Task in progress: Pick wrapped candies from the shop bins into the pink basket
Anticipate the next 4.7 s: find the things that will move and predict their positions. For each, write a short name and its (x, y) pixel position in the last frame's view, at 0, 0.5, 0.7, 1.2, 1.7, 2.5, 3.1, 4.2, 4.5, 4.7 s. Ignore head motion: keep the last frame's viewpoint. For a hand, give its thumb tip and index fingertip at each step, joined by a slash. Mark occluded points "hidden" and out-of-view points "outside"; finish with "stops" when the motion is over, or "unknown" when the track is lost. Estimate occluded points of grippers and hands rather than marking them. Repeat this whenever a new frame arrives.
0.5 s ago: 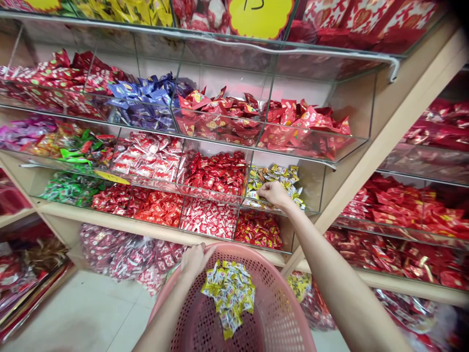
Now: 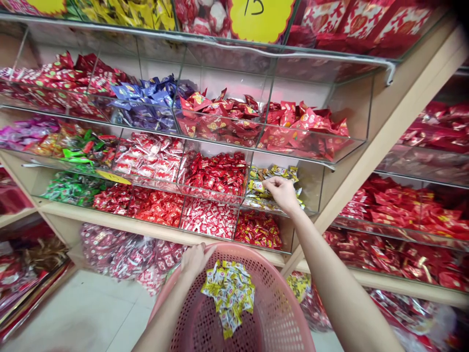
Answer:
yellow and white wrapped candy: (257, 185) (243, 220) (229, 250) (233, 267) (233, 266) hidden hidden hidden hidden hidden
yellow and white wrapped candy: hidden hidden hidden hidden hidden hidden (262, 193) (228, 243) (224, 260) (220, 261)
right hand: (264, 182)/(263, 185) (257, 220)/(255, 222) (236, 250)/(235, 257) (237, 264)/(237, 271) (243, 258)/(242, 265) (254, 199)/(260, 198) (261, 196)/(262, 196) (235, 241)/(234, 245) (228, 257)/(228, 262) (224, 257)/(223, 263)

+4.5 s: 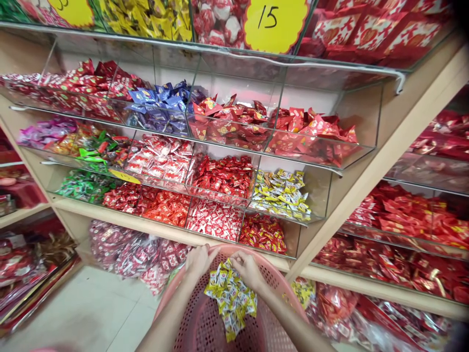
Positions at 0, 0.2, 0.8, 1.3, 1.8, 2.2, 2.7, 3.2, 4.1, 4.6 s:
yellow and white wrapped candy: hidden hidden hidden hidden hidden hidden hidden (263, 197) (277, 202) (239, 270)
right hand: (233, 259)/(232, 264) (228, 259)/(227, 264) (228, 259)/(227, 265) (225, 260)/(222, 262) (229, 261)/(225, 257) (234, 244)/(228, 241) (266, 192)/(269, 196) (265, 201)/(264, 200) (280, 202)/(278, 202) (242, 270)/(241, 276)

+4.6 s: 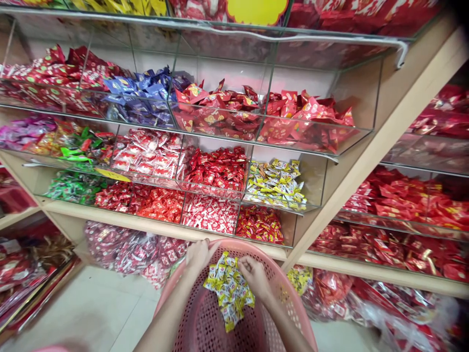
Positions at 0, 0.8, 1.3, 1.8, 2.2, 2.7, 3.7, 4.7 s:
yellow and white wrapped candy: (236, 263) (239, 278) (236, 278) hidden hidden hidden hidden hidden
yellow and white wrapped candy: hidden hidden hidden hidden hidden hidden (265, 184) (272, 178)
right hand: (240, 262)/(239, 269) (244, 275)/(244, 282) (240, 275)/(241, 283) (245, 251)/(244, 258) (263, 185)/(263, 189) (266, 189)/(266, 187) (264, 186)/(264, 179) (277, 177)/(277, 180)

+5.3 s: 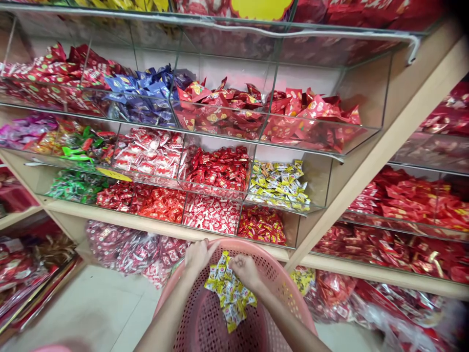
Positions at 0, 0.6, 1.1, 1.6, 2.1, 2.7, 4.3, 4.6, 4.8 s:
yellow and white wrapped candy: hidden hidden hidden hidden hidden (260, 183) hidden hidden (231, 258)
right hand: (230, 263)/(233, 270) (232, 262)/(231, 268) (231, 256)/(231, 262) (257, 183)/(257, 185) (259, 186)/(260, 188) (265, 183)/(264, 186) unknown

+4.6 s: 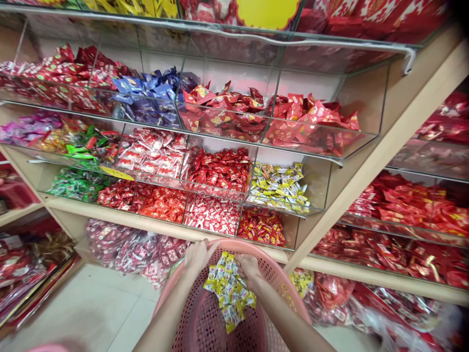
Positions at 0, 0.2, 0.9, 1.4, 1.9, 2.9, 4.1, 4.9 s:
yellow and white wrapped candy: hidden hidden hidden hidden hidden (280, 185) (275, 185) (256, 221)

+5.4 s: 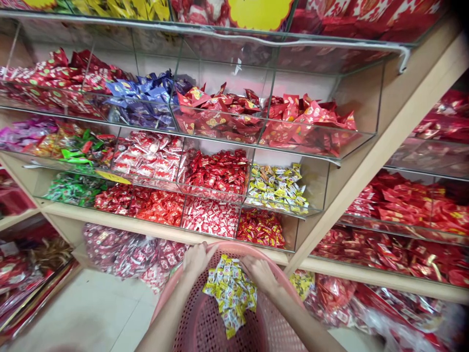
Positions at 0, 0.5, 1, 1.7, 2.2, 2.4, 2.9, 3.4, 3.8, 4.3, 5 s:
yellow and white wrapped candy: hidden hidden hidden hidden hidden (283, 190) (284, 181) (253, 225) (242, 265) (242, 282) (241, 283)

